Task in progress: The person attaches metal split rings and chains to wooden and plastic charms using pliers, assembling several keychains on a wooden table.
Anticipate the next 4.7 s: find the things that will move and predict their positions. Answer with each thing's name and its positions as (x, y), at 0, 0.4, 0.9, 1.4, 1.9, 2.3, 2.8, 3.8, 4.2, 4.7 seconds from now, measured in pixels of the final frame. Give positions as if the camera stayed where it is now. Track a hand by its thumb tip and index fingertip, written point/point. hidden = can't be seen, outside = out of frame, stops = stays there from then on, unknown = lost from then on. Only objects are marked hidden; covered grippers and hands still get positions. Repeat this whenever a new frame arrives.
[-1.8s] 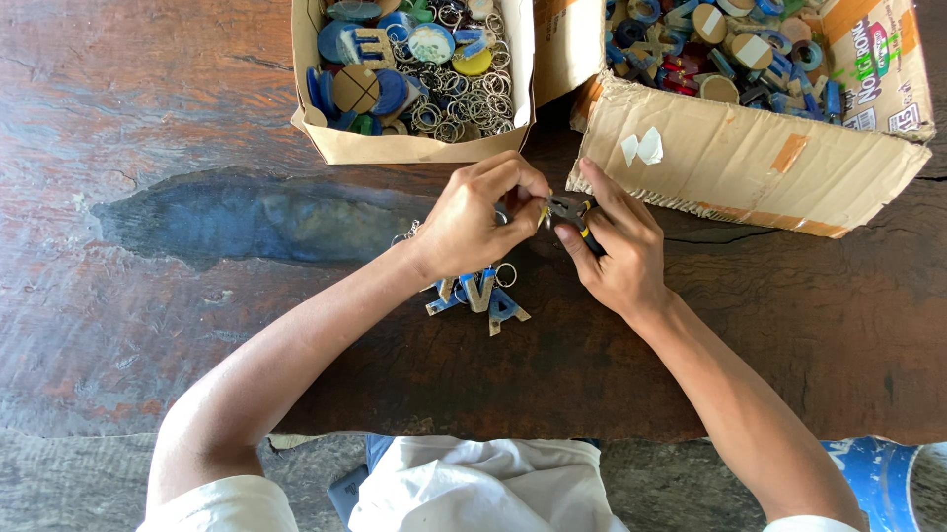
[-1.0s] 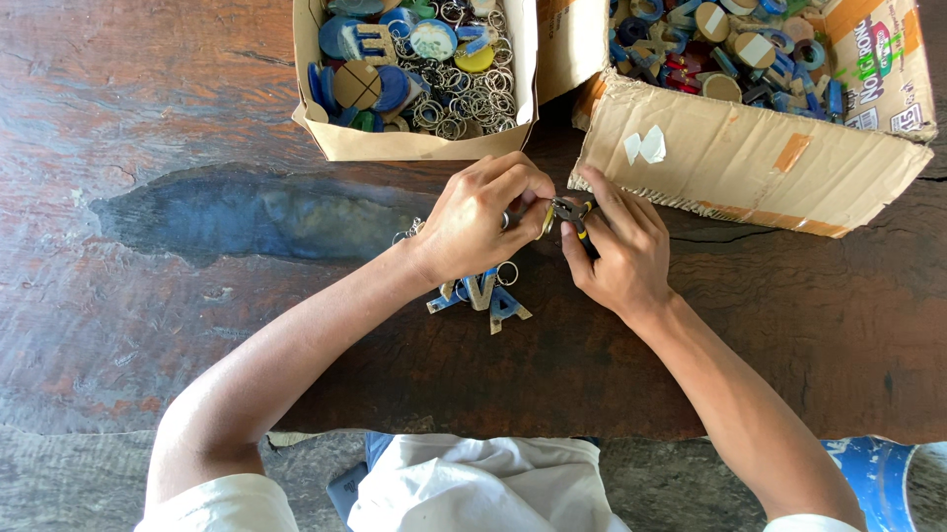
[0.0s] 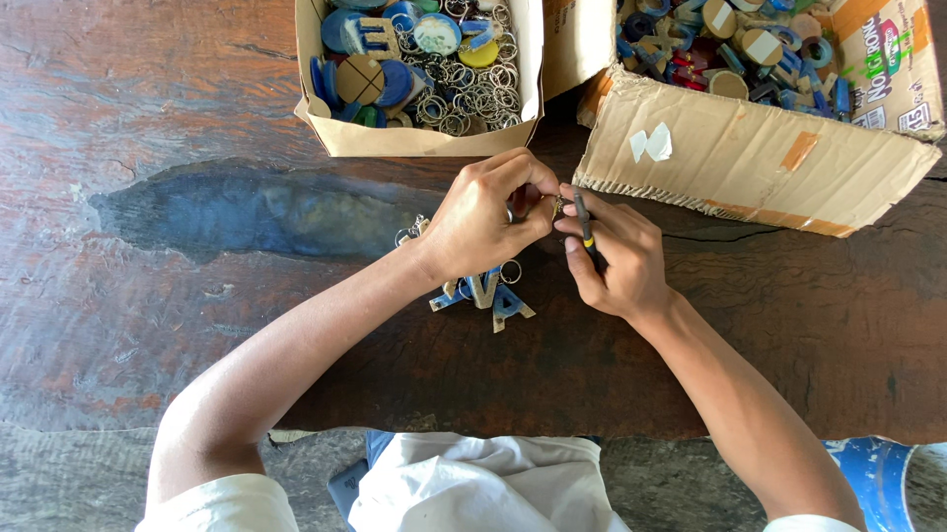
black and yellow pliers: (586, 229) (580, 231) (584, 225) (592, 210) (570, 217) (570, 213) (563, 208) (556, 215) stops
yellow round charm keychain: (555, 211) (551, 226) (530, 251) stops
wooden disc with white stripe: (719, 18) (719, 18) (719, 18) (719, 18) (719, 18) (719, 18) (719, 18) (719, 18) (712, 32) outside
left hand: (551, 200)/(550, 194) (553, 204)/(559, 201) (534, 214)/(542, 213) (489, 222)/(490, 211) (472, 162)/(482, 148) (458, 78)/(465, 67) (485, 49)/(459, 59) (661, 30)/(680, 35) (664, 30)/(663, 47) outside
right hand: (568, 237)/(559, 228) (568, 241)/(564, 235) (584, 233)/(590, 235) (590, 222)/(571, 214) (577, 225)/(567, 224) (573, 223)/(567, 221) (571, 219)/(570, 222) (558, 224)/(560, 220) (559, 225)/(559, 204) (557, 225)/(562, 222)

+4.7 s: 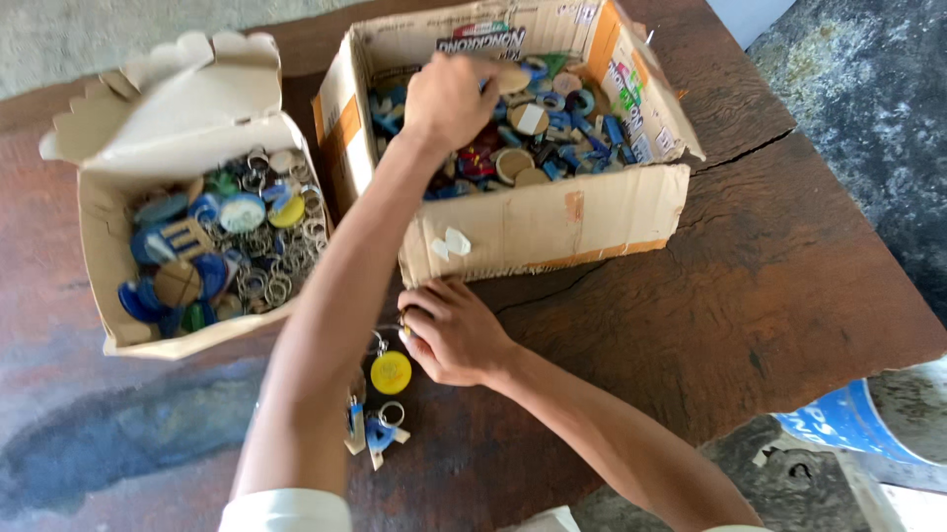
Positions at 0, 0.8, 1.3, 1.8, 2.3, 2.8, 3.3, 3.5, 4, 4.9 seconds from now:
black and yellow pliers: (402, 325) (457, 275) (432, 316) (429, 328) (430, 320) (432, 320) (414, 333) stops
wooden disc with white stripe: (507, 78) (303, 250) (392, 260) (347, 272) (348, 349) (361, 358) (309, 327) stops
metal split ring with chain: hidden (320, 332) (393, 336) (378, 349) (409, 364) (401, 348) (360, 322) (363, 331) (371, 323) (368, 322)
left hand: (494, 74)/(524, 71) (294, 266)/(315, 239) (376, 274)/(399, 256) (333, 273)/(358, 286) (373, 349)/(383, 336) (395, 352)/(398, 342) (350, 322)/(359, 314) (356, 324)/(360, 313) stops
right hand: (406, 333)/(411, 327) (418, 306)/(418, 294) (391, 349)/(393, 326) (396, 348)/(396, 338) (403, 343)/(407, 338) (405, 345)/(413, 340) (400, 345)/(393, 330) (403, 344)/(396, 329) (399, 348)/(413, 348) (398, 350)/(409, 350)

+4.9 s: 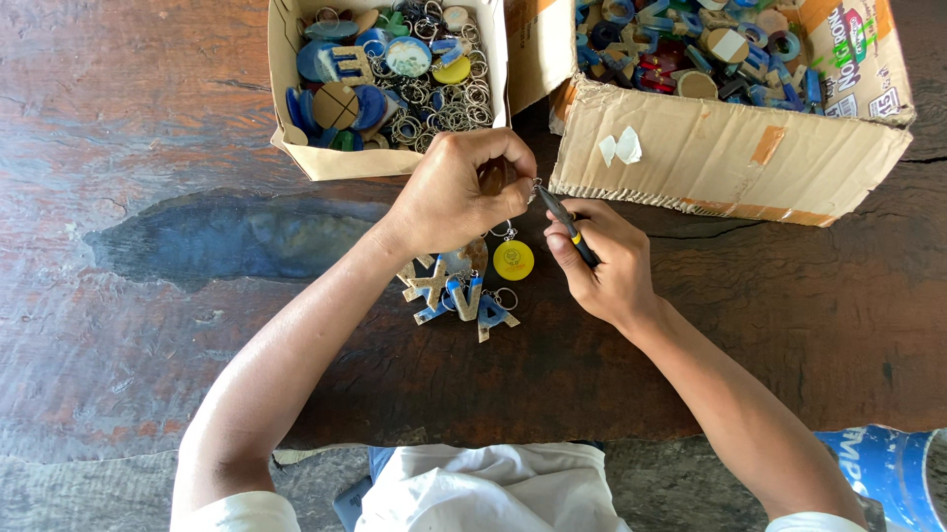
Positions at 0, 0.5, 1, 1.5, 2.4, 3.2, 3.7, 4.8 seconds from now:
black and yellow pliers: (568, 226) (576, 224) (571, 226) (572, 233) (570, 241) (573, 238) (587, 221) (580, 229)
wooden disc with white stripe: (494, 176) (496, 178) (497, 178) (500, 193) (496, 200) (526, 171) (536, 157) (504, 185)
metal split ring with chain: (533, 194) (532, 202) (534, 200) (534, 214) (525, 229) (529, 222) (551, 199) (536, 221)
left hand: (532, 184)/(533, 177) (534, 185)/(535, 179) (536, 185)/(537, 178) (530, 195)/(534, 197) (515, 153)/(531, 165) (503, 139)/(539, 138) (510, 134)/(532, 137) (534, 189)/(546, 207)
right hand: (551, 231)/(554, 240) (559, 232)/(564, 246) (556, 232)/(565, 244) (557, 235)/(580, 256) (557, 246)/(587, 258) (558, 248)/(577, 257) (573, 235)/(576, 264) (561, 236)/(574, 270)

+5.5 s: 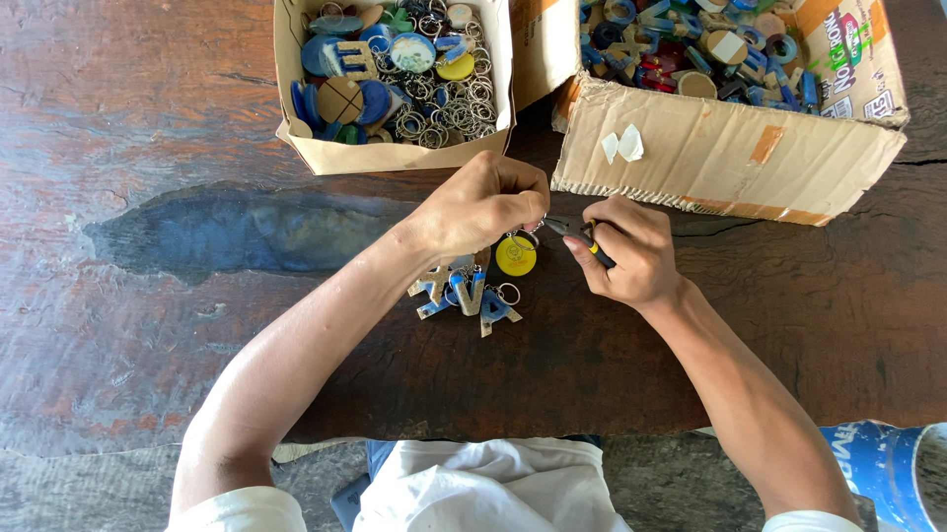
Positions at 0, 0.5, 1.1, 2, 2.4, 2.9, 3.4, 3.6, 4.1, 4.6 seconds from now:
wooden disc with white stripe: (519, 177) (527, 174) (542, 170) (554, 191) (558, 197) (558, 193) hidden hidden hidden hidden
metal split ring with chain: (527, 235) (529, 229) (552, 208) (555, 229) (561, 241) (527, 260) (493, 279) (493, 279) (503, 261) (514, 240)
left hand: (548, 204)/(542, 227) (527, 143)/(546, 148) (526, 144)/(543, 145) (542, 166)/(562, 162) (549, 174)/(569, 165) (547, 171)/(564, 162) (515, 180)/(519, 199) (501, 249)/(474, 257) (487, 272)/(491, 264) (507, 226)/(511, 230)
right hand: (566, 238)/(597, 251) (558, 243)/(579, 263) (578, 239)/(583, 275) (576, 254)/(578, 277) (580, 269)/(577, 288) (583, 263)/(578, 283) (569, 246)/(575, 262) (560, 240)/(578, 259) stops

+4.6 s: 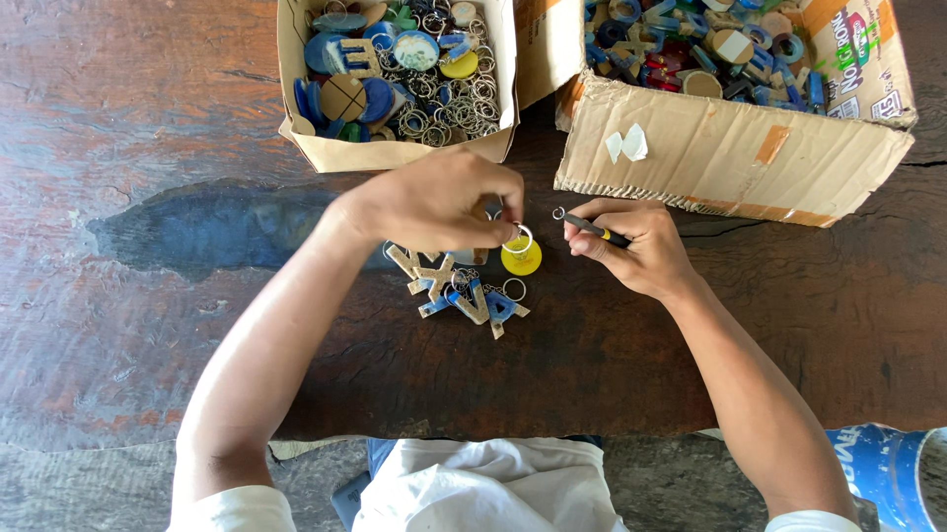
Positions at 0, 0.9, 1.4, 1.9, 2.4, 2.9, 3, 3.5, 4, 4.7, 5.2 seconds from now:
black and yellow pliers: (595, 229) (581, 245) (580, 245) (580, 244) (585, 238) (606, 221) (606, 222) (594, 228) (590, 226) (592, 221) (573, 248)
wooden disc with white stripe: hidden (494, 194) (496, 191) (500, 191) (495, 185) (491, 194) (491, 194) (507, 191) (513, 183) (515, 181) (511, 204)
metal split ring with chain: (516, 238) (539, 228) (543, 225) (548, 224) (547, 218) (548, 221) (555, 223) (559, 221) (536, 228) (552, 212) (512, 266)
left hand: (509, 224)/(514, 228) (536, 222)/(542, 218) (539, 219)/(548, 214) (546, 217)/(555, 214) (545, 208)/(555, 203) (536, 224)/(544, 217) (541, 222)/(549, 217) (550, 216)/(556, 217) (551, 204)/(558, 206) (560, 189)/(561, 188) (525, 129)/(541, 173)
right hand: (567, 236)/(578, 256) (553, 256)/(563, 273) (552, 257)/(560, 275) (551, 256)/(557, 271) (559, 250)/(563, 265) (578, 223)/(585, 230) (576, 221)/(586, 231) (565, 229)/(594, 242) (560, 226)/(592, 237) (571, 220)/(586, 232) (550, 252)/(582, 260)

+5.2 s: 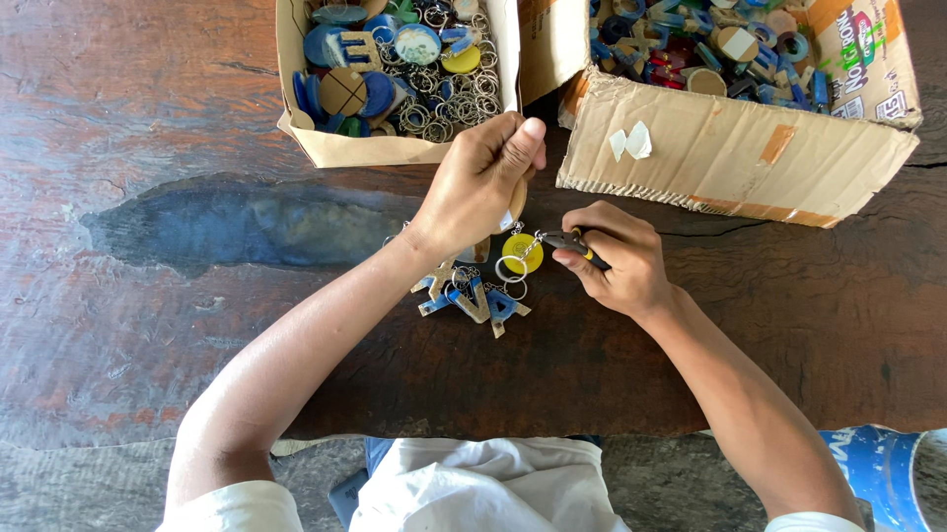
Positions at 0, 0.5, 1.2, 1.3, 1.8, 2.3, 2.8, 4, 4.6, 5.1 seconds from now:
black and yellow pliers: (576, 247) (568, 258) (581, 243) (581, 244) (589, 236) (601, 224) (609, 223) (597, 216) (634, 201) (580, 227)
wooden disc with white stripe: (513, 202) (528, 208) (537, 201) (538, 202) (550, 196) (542, 191) (540, 187) (529, 152) (539, 167) (538, 166)
metal split ring with chain: (513, 265) (510, 267) (531, 248) (532, 244) (553, 228) (551, 227) (549, 225) (537, 198) (549, 209) (549, 208)
left hand: (529, 127)/(544, 172) (527, 134)/(541, 161) (522, 154)/(538, 170) (524, 154)/(536, 169) (564, 202)/(576, 173) (571, 200)/(588, 163) (561, 202)/(579, 163) (557, 173)/(546, 137) (564, 185)/(560, 156) (557, 180)/(557, 157)
right hand: (552, 251)/(584, 259) (547, 262)/(576, 276) (557, 253)/(559, 273) (558, 253)/(559, 274) (563, 245)/(563, 271) (577, 235)/(578, 263) (588, 233)/(598, 263) (582, 229)/(571, 226) (603, 224)/(591, 221) (568, 251)/(550, 223)

